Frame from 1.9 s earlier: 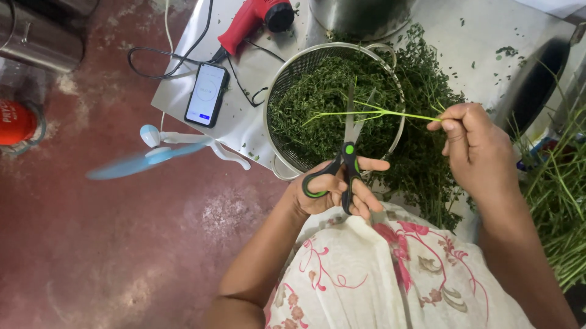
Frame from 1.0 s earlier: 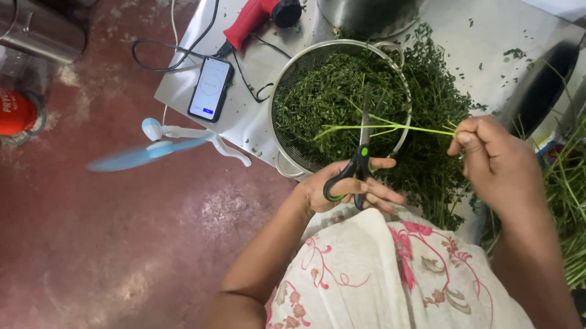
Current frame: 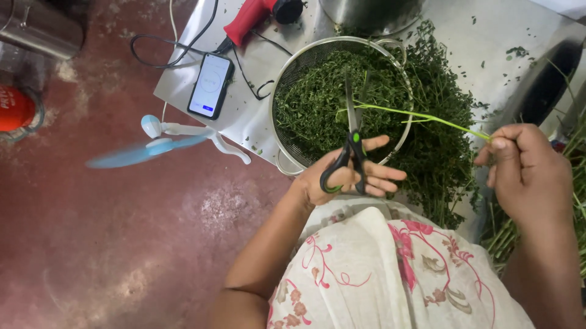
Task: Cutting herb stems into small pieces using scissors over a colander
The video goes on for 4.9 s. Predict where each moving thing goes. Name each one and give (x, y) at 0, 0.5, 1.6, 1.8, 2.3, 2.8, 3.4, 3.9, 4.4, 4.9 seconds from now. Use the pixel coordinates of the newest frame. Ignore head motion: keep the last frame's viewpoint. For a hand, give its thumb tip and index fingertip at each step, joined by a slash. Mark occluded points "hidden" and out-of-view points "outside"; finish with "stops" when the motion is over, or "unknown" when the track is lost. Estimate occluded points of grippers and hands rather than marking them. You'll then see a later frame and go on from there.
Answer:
black and green scissors: (355, 140) (370, 146) (325, 115) (318, 121) (337, 141) (382, 151) (363, 161) (360, 158) (357, 153) (360, 152)
thin branching herb stem: (421, 115) (451, 143) hidden hidden hidden hidden hidden hidden hidden hidden
leafy herb stem: hidden hidden hidden hidden (474, 144) (529, 79) (415, 51) (410, 65) (407, 71) (390, 86)
left hand: (357, 174)/(389, 144) (378, 180)/(397, 159) (334, 128)/(346, 128) (325, 139)/(339, 137) (354, 181)/(365, 159) (381, 198)/(412, 163) (363, 192)/(379, 165) (353, 182)/(362, 145) (352, 175)/(358, 139) (354, 174)/(361, 143)
right hand: (499, 139)/(490, 147) (520, 175)/(509, 176) outside (484, 181)/(491, 179) (513, 185)/(523, 177) (529, 107)/(543, 101) (412, 56)/(420, 50) (408, 70)/(412, 60) (406, 81)/(408, 70) (392, 98)/(392, 89)

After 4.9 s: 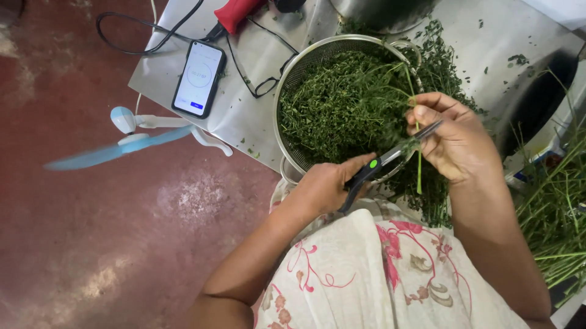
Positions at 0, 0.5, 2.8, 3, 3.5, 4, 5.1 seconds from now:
black and green scissors: (374, 164) (367, 172) (340, 135) (348, 143) (354, 166) (391, 193) (359, 192)
leafy herb stem: (413, 99) (427, 101) hidden hidden hidden hidden hidden
leafy herb stem: hidden hidden hidden hidden (457, 123) (495, 99) (413, 64)
left hand: (367, 188)/(375, 155) (366, 207)/(383, 170) (324, 139)/(367, 142) (315, 149)/(374, 153) (344, 194)/(383, 177) (392, 240)/(420, 202) (346, 222)/(391, 213)
right hand: (415, 112)/(414, 102) (427, 111)/(428, 104) outside (495, 164)/(499, 161) (463, 140)/(466, 135) (481, 121)/(480, 121) (406, 69)/(415, 69)

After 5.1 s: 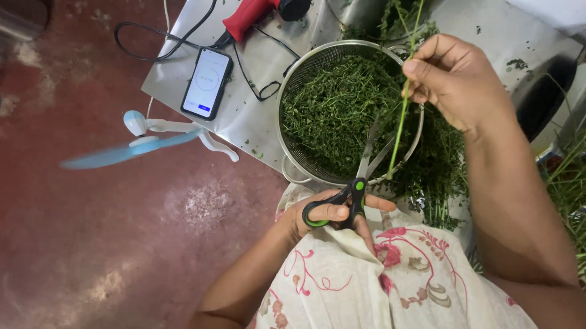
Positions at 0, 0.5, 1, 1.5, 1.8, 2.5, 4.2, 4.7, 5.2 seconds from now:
black and green scissors: (359, 186) (367, 170) (356, 172) (352, 165) (355, 163) (350, 169) (333, 137) (333, 140) (357, 157)
leafy herb stem: (410, 64) (391, 80) (399, 95) (384, 116) (383, 132) (414, 113) outside hidden hidden
left hand: (346, 214)/(391, 208) (362, 198)/(398, 195) (361, 206)/(381, 188) (340, 207)/(384, 185) (336, 206)/(386, 181) (347, 203)/(370, 176) (342, 151)/(354, 145) (309, 147)/(355, 150) (344, 175)/(383, 169)
right hand: (404, 68)/(413, 68) (386, 102)/(392, 96) (394, 103)/(397, 106) (394, 130)/(392, 121) (395, 144)/(390, 141) (438, 137)/(435, 134) outside outside (474, 204)/(473, 202)

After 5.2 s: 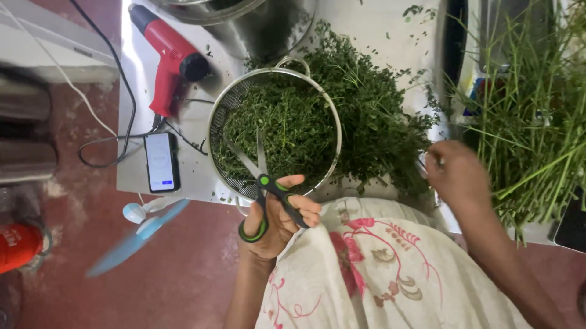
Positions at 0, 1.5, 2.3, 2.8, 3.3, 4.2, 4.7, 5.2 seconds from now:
black and green scissors: (265, 182) (298, 182) (294, 195) (296, 187) (291, 179) (282, 172) (269, 199) (273, 192)
leafy herb stem: hidden (408, 28) (295, 124) (277, 130) (273, 144) (269, 141) (294, 128) (301, 143)
left hand: (254, 206)/(300, 179) (315, 222)/(322, 170) (308, 230)/(299, 184) (297, 220)/(276, 172) (284, 215)/(268, 163) (256, 205)/(259, 163) (266, 230)/(250, 186) (263, 227)/(257, 181)
right hand: (429, 160)/(429, 159) (539, 24)/(531, 1) (348, 119)/(339, 109) (328, 126)/(317, 115) (323, 141)/(309, 138) (322, 135)/(303, 132) (355, 122)/(340, 120) (360, 134)/(346, 135)

